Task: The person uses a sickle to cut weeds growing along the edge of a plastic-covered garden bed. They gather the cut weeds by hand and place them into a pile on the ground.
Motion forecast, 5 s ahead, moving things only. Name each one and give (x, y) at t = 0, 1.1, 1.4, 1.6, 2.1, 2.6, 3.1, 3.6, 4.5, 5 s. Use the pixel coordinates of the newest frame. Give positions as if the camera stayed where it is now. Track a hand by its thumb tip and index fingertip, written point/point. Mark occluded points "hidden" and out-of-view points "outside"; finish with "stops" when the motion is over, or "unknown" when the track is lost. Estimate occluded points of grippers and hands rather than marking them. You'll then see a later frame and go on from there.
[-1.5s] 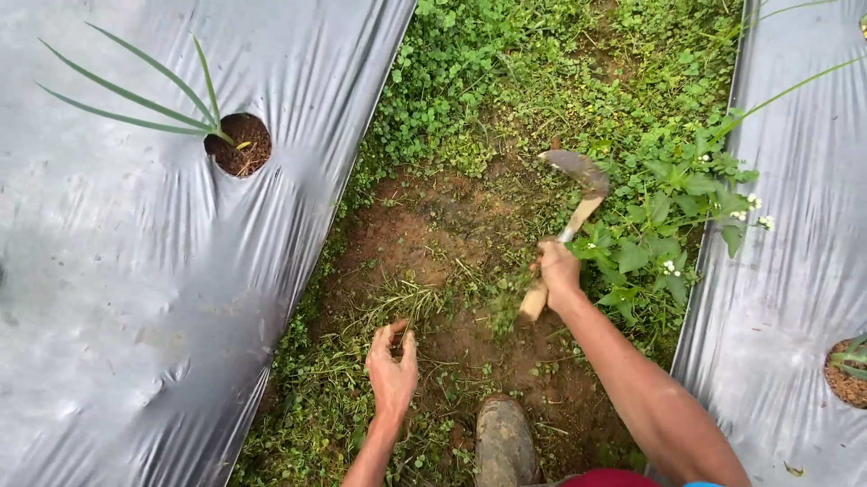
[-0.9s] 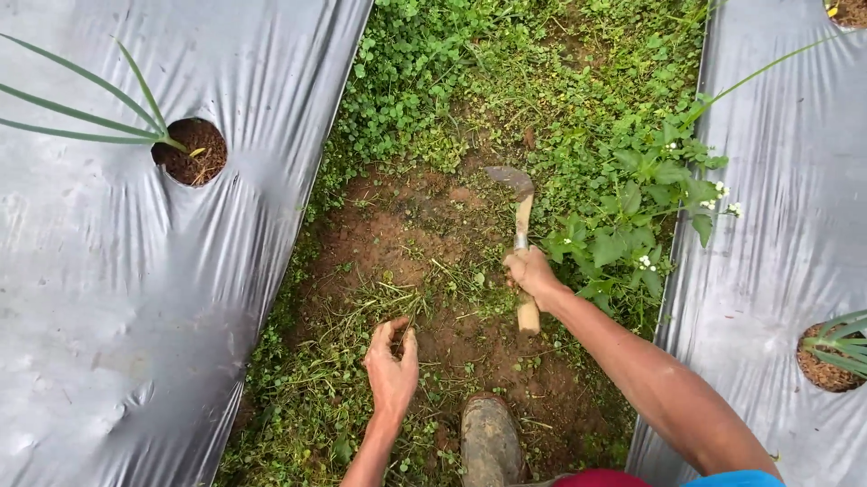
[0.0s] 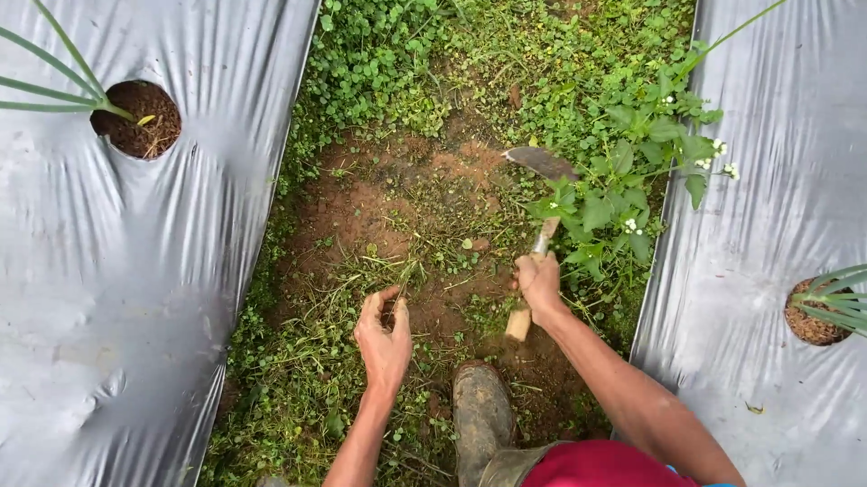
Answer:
sickle with wooden handle: (545, 237) (501, 222) (493, 206) (442, 258) (451, 286) (526, 279) (476, 319) (497, 276) (468, 196) (463, 197)
bunch of cut green weeds: (382, 273) (382, 273) (382, 273) (382, 273) (392, 271) (398, 274) (393, 279) (376, 293) (376, 293) (367, 328)
left hand: (397, 306)/(398, 292) (389, 307)/(391, 292) (396, 306)/(398, 292) (391, 309)/(392, 295) (370, 302)/(372, 291) (369, 297)/(370, 286) (363, 295)/(365, 285) (358, 295)/(360, 283) (350, 289)/(310, 273) (388, 336)/(380, 303)
right hand: (518, 262)/(526, 257) (485, 252)/(490, 246) (474, 235)/(479, 230) (441, 297)/(454, 279) (448, 325)/(461, 309) (501, 304)/(506, 298) (472, 359)/(489, 339) (484, 308)/(492, 297) (473, 241)/(484, 213) (390, 349)/(367, 314)

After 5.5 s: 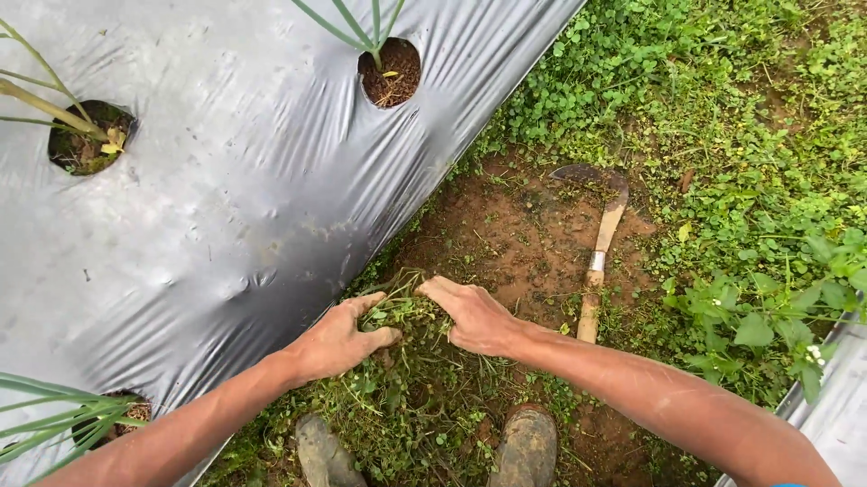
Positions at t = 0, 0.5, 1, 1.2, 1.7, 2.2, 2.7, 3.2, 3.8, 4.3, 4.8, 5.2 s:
bunch of cut green weeds: (410, 317) (397, 314) (421, 302) (416, 294) (440, 289) (405, 279) (439, 278) (457, 293) (478, 278) (459, 228) (396, 278) (432, 323)
left hand: (398, 335)/(389, 297) (400, 334)/(396, 299) (422, 333)/(395, 291) (413, 325)/(385, 292) (453, 317)/(431, 274) (425, 319)/(388, 286) (430, 347)/(416, 294) (430, 311)/(441, 308) (107, 171)/(91, 156) (123, 161)/(123, 158) (351, 299)/(348, 242) (345, 295)/(349, 284)
right hand: (467, 319)/(426, 289) (497, 334)/(494, 294) (452, 335)/(455, 290) (484, 308)/(495, 271) (451, 350)/(457, 313) (528, 285)/(551, 277) (445, 300)/(471, 278) (507, 321)/(485, 276) (473, 303)/(490, 264) (413, 235)/(439, 211) (353, 284)/(369, 251) (433, 251)/(446, 235)

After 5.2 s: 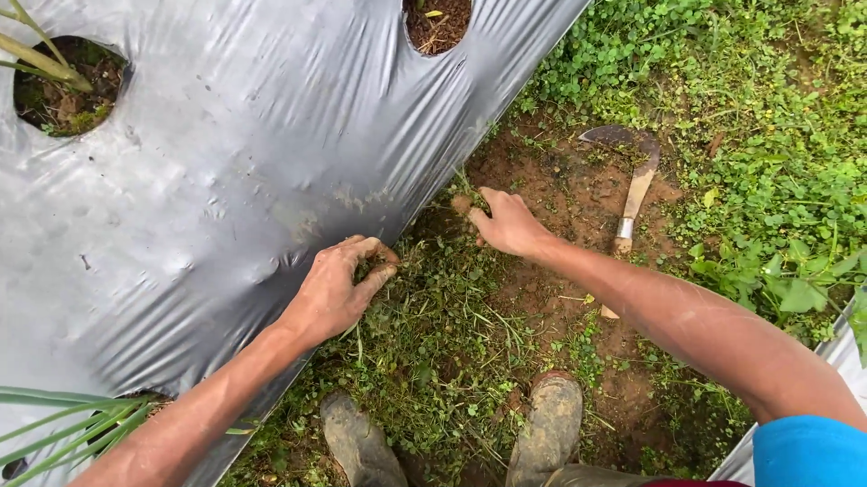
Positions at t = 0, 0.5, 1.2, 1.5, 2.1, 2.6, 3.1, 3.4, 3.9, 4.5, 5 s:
left hand: (394, 271)/(392, 258) (437, 280)/(429, 252) (440, 255)/(440, 246) (446, 257)/(447, 257) (439, 253)/(439, 252) (429, 250)/(435, 249) (424, 254)/(429, 254) (428, 253)/(431, 253) (426, 257)/(430, 257) (428, 258)/(432, 262) (432, 263)/(435, 265)
right hand: (472, 218)/(480, 200) (507, 122)/(521, 97) (554, 107)/(552, 102) (541, 84)/(540, 76) (537, 79)/(541, 75) (489, 152)/(497, 127) (523, 121)/(548, 91) (480, 172)/(480, 163) (513, 135)/(526, 126) (525, 106)/(562, 72) (496, 179)/(495, 189)

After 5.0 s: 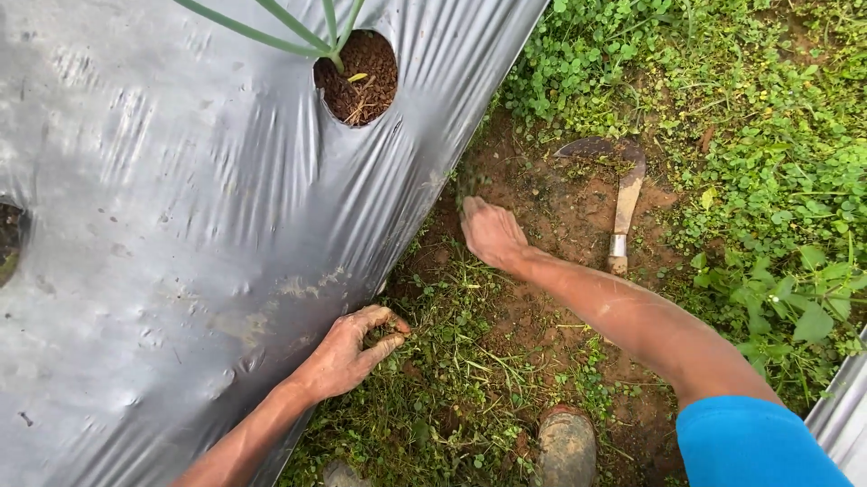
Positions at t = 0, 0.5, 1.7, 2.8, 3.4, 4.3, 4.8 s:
bunch of cut green weeds: (444, 327) (429, 348) (450, 340) (414, 365) (425, 341) stops
left hand: (402, 337)/(408, 335) (409, 362)/(396, 328) (478, 397)/(447, 352) (358, 437)/(361, 382) (363, 423)/(358, 381) (370, 420)/(361, 376) (371, 421)/(362, 377)
right hand: (470, 215)/(471, 225) (447, 349)/(436, 301) (459, 335)/(457, 287) (481, 358)/(461, 317) (487, 314)/(490, 276) stops

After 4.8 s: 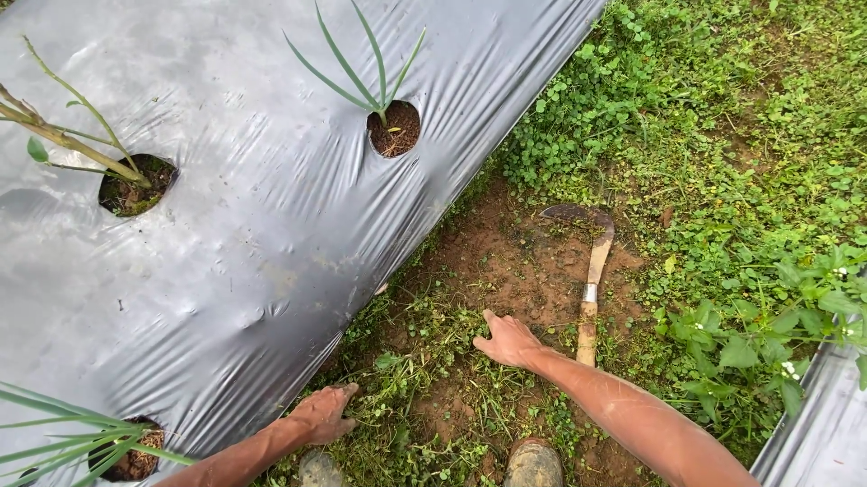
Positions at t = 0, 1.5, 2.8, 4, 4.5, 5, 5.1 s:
bunch of cut green weeds: (420, 360) (420, 360) (424, 382) (435, 363) (422, 371) (433, 339) (424, 344)
left hand: (357, 421)/(357, 383) (356, 420)/(356, 385) (409, 418)/(399, 352) (424, 378)/(419, 350) (412, 384)/(405, 359) (439, 402)/(402, 325) (433, 393)/(401, 330)
right hand: (477, 340)/(483, 312) (478, 341)/(484, 313) (435, 428)/(438, 373) (460, 357)/(455, 330) (557, 308)/(564, 289) (438, 363)/(457, 318) (425, 366)/(442, 323)

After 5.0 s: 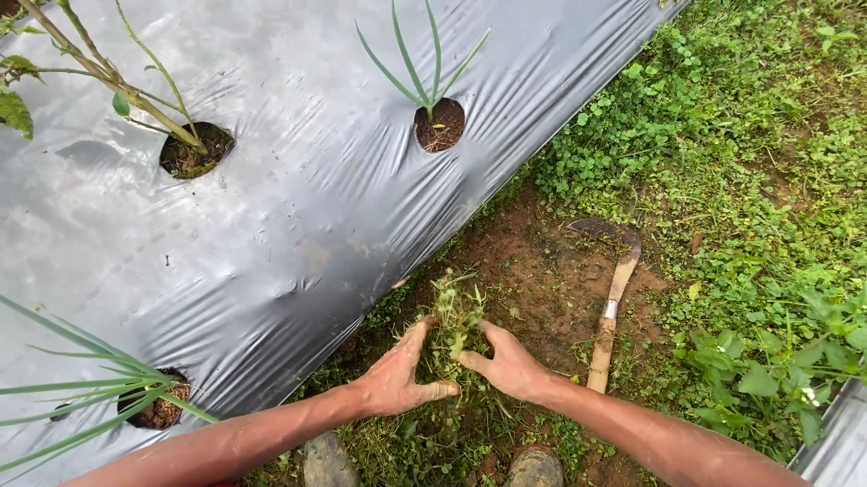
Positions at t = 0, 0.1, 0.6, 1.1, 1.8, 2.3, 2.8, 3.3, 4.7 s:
bunch of cut green weeds: (454, 331) (443, 336) (447, 350) (439, 360) (441, 353) (450, 354) (468, 355) stops
left hand: (456, 391)/(424, 315) (449, 383)/(422, 320) (432, 371)/(412, 320) (437, 371)/(425, 329) (444, 377)/(427, 322) (435, 378)/(426, 331) (422, 390)/(415, 346) stops
right hand: (456, 355)/(477, 316) (442, 357)/(461, 319) (510, 352)/(518, 341) (466, 369)/(450, 344) (438, 407)/(447, 326) (488, 353)/(464, 334) (556, 335)/(560, 324) (554, 338)/(558, 336) (552, 337)/(555, 332)

